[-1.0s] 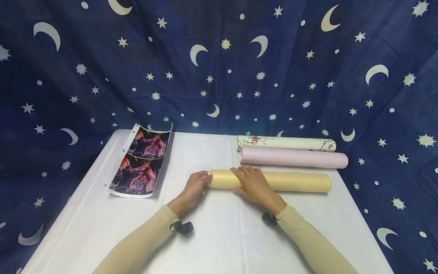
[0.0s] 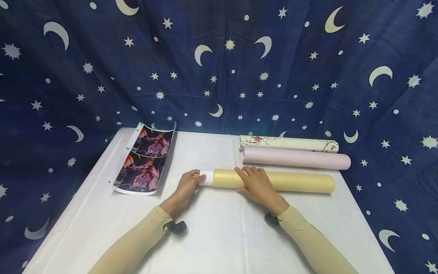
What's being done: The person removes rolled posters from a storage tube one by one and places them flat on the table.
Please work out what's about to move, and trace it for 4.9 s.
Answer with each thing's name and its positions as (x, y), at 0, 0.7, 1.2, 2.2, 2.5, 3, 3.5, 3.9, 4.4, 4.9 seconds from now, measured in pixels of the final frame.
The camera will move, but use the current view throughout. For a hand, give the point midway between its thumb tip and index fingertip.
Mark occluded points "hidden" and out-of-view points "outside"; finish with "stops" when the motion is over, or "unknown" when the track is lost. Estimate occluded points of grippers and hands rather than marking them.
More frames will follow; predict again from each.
yellow tube: (274, 181) (284, 182) (292, 179) (297, 180) (300, 181) (304, 181) (306, 182) (308, 183) (313, 184) (311, 180)
poster of group in white shirts: (207, 178) (210, 178) (212, 176) (210, 171) (208, 170) (206, 169) (203, 167) (201, 164) (197, 163) (184, 157)
left hand: (207, 176) (205, 176) (203, 173) (190, 167) (184, 165) (176, 162) (168, 158) (160, 154) (151, 154) (135, 151)
right hand: (238, 180) (247, 180) (253, 178) (260, 176) (263, 175) (266, 176) (269, 175) (272, 175) (278, 174) (277, 174)

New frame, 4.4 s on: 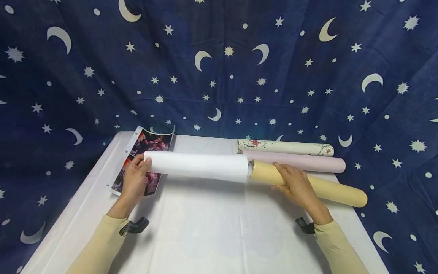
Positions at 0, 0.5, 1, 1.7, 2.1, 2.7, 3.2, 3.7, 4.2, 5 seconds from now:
yellow tube: (309, 186) (307, 182) (302, 178) (300, 175) stops
poster of group in white shirts: (196, 165) (183, 159) (182, 163) (199, 154) (215, 148) (236, 143) (242, 151) (233, 147) (234, 158) (224, 160)
left hand: (151, 157) (135, 153) (133, 153) (150, 145) (166, 138) (187, 132) (195, 137) (190, 140) (217, 162) (207, 163)
right hand: (276, 176) (274, 176) (267, 176) (274, 159) (254, 167) (244, 156) (249, 155) (254, 155) (245, 160) (245, 161)

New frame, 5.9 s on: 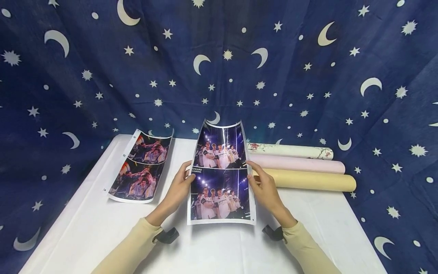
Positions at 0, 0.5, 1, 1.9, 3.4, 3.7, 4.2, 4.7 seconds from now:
poster of group in white shirts: (221, 170) (218, 173) (217, 173) (218, 174) (209, 174) (205, 170) (201, 166) (196, 166)
left hand: (196, 168) (188, 167) (191, 171) (191, 170) (183, 169) (180, 164) (177, 161) (175, 160)
right hand: (249, 169) (250, 171) (247, 173) (249, 174) (240, 172) (236, 169) (229, 164) (224, 165)

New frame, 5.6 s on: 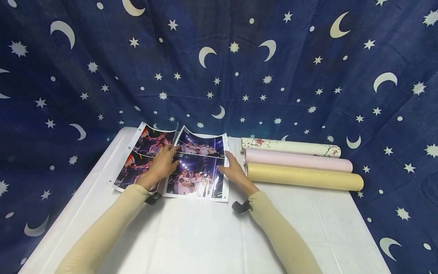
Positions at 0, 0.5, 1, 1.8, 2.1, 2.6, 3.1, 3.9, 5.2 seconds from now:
left hand: (179, 154) (182, 149) (193, 152) (214, 151) (222, 148) (228, 141) (235, 134) (242, 138) (248, 134)
right hand: (223, 159) (227, 153) (240, 158) (269, 162) (274, 158) (277, 149) (278, 141) (275, 142) (275, 144)

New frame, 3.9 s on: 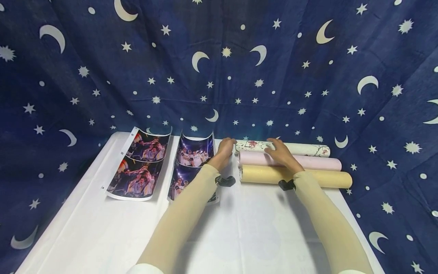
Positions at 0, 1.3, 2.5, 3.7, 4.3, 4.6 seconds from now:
white floral tube: (283, 148) (284, 147) (288, 142) (294, 140) (296, 149) (293, 157)
left hand: (236, 140) (242, 136) (247, 130) (247, 134) (241, 144) (238, 152)
right hand: (268, 143) (268, 145) (277, 140) (281, 139) (280, 149) (280, 157)

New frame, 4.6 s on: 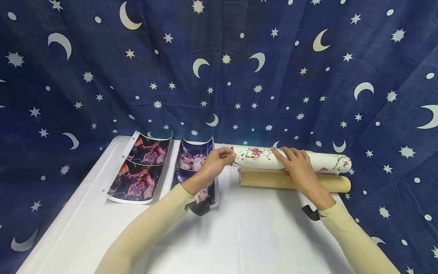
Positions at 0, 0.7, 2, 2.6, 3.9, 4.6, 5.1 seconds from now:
yellow tube: (294, 180) (294, 180) (292, 170) (290, 166) stops
white floral tube: (292, 160) (285, 180) (273, 186) (272, 184) stops
pink tube: (288, 165) (288, 165) (286, 156) (284, 152) stops
left hand: (237, 155) (229, 173) (222, 181) stops
right hand: (278, 160) (271, 181) (259, 186) (246, 182) (242, 181) stops

